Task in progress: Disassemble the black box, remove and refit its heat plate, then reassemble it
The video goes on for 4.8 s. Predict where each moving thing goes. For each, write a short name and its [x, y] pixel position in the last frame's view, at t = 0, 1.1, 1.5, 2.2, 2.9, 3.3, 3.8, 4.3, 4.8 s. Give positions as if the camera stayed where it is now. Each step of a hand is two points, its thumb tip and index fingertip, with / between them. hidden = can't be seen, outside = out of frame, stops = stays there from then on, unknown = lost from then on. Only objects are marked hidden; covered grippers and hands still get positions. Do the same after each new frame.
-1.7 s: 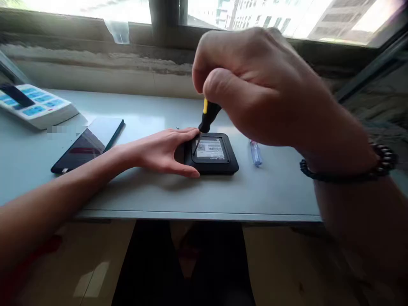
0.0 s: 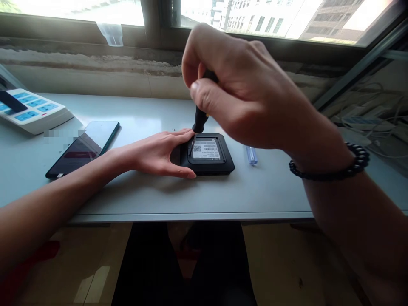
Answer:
black and yellow screwdriver: [201, 116] [205, 113] [205, 113] [237, 90] [254, 91] [242, 94] [229, 118] [224, 127] [227, 131]
left hand: [198, 177]/[200, 140] [196, 176]/[202, 133] [196, 175]/[202, 132] [197, 176]/[199, 137] [197, 175]/[198, 134] stops
right hand: [203, 93]/[203, 89] [203, 84]/[207, 84] [202, 87]/[208, 73] [235, 58]/[244, 61] [247, 65]/[257, 68] [241, 83]/[244, 87] [228, 123]/[239, 128] [224, 133]/[240, 136] [240, 121]/[266, 130]

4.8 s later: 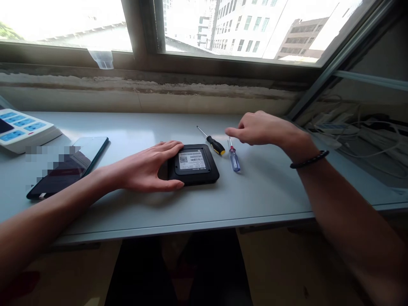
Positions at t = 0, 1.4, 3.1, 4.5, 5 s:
clear blue flathead screwdriver: [233, 156] [249, 153] [236, 153] hidden [226, 158]
left hand: [184, 184]/[185, 146] [197, 185]/[190, 148] [197, 184]/[190, 148] [196, 182]/[193, 151] [206, 185]/[192, 150]
right hand: [223, 133]/[247, 140] [250, 160]/[241, 154] [250, 155]/[254, 158] unknown

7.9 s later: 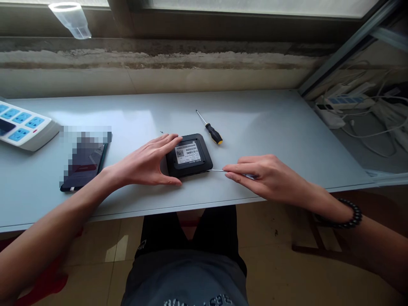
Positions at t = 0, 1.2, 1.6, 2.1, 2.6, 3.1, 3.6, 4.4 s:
clear blue flathead screwdriver: [233, 173] [222, 182] [218, 183] [213, 183] [211, 181] [216, 184] [221, 181] [222, 185]
black box cover with label and heat plate: [188, 154] [195, 158] stops
black box base with green circuit board: [189, 159] [195, 163] stops
left hand: [182, 184]/[184, 138] [186, 194]/[191, 141] stops
right hand: [230, 174]/[225, 177] [223, 184]/[218, 184] [218, 185]/[215, 187] [219, 187]/[228, 198] [221, 188]/[235, 198] [220, 190]/[217, 187] [219, 181]/[218, 187] [220, 185]/[220, 191]

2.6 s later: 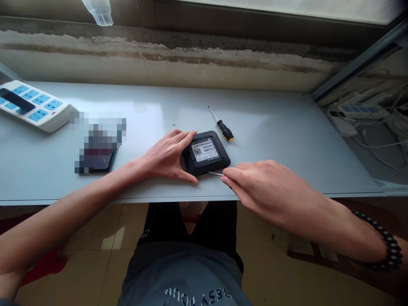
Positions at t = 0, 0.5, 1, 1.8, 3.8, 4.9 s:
clear blue flathead screwdriver: [221, 174] [225, 178] [231, 176] [232, 179] hidden [242, 181]
right hand: [231, 182]/[245, 192] [229, 184]/[226, 181] [230, 175]/[227, 181] [231, 179]/[229, 185] unknown

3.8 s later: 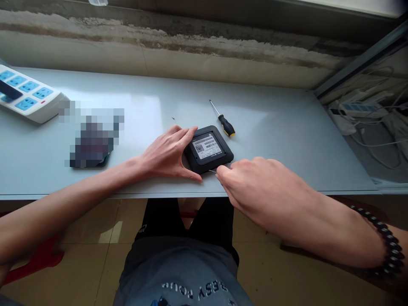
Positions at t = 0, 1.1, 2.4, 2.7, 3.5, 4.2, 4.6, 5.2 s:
clear blue flathead screwdriver: hidden [243, 178] [253, 171] [253, 172] [245, 164] [251, 160] [255, 158] [250, 158]
black box cover with label and heat plate: [208, 147] [207, 147] [210, 153] [210, 157] [210, 157] [211, 157] [211, 160] [213, 164]
black box base with green circuit board: [208, 153] [209, 153] [212, 157] [212, 161] [212, 161] [213, 161] [213, 164] [215, 168]
left hand: [200, 181]/[196, 127] [201, 179]/[204, 128] [215, 172]/[215, 135] [216, 174]/[215, 141] [215, 174]/[217, 140] [214, 173]/[217, 137] [212, 176]/[223, 141] [214, 181]/[231, 145]

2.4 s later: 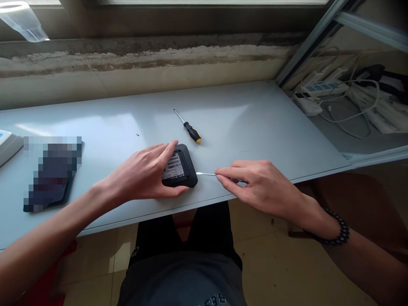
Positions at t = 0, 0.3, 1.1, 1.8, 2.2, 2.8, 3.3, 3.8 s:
clear blue flathead screwdriver: [222, 176] [220, 178] [211, 171] [217, 165] [220, 163] [217, 163] [215, 166] [217, 167]
black box cover with label and heat plate: [177, 166] [177, 171] [177, 171] [177, 171] [178, 174] [179, 178] [179, 182] [180, 183]
black box base with green circuit board: [178, 170] [178, 175] [178, 175] [179, 175] [179, 178] [180, 182] [179, 186] [181, 188]
left hand: [185, 185]/[180, 146] [185, 187]/[180, 153] [184, 187]/[181, 151] [183, 187]/[180, 149] [182, 190]/[186, 152] [183, 195]/[192, 156] [178, 203]/[198, 158] [181, 204]/[198, 158]
right hand: [221, 175]/[219, 181] [219, 177]/[218, 184] [209, 172]/[213, 177] unknown

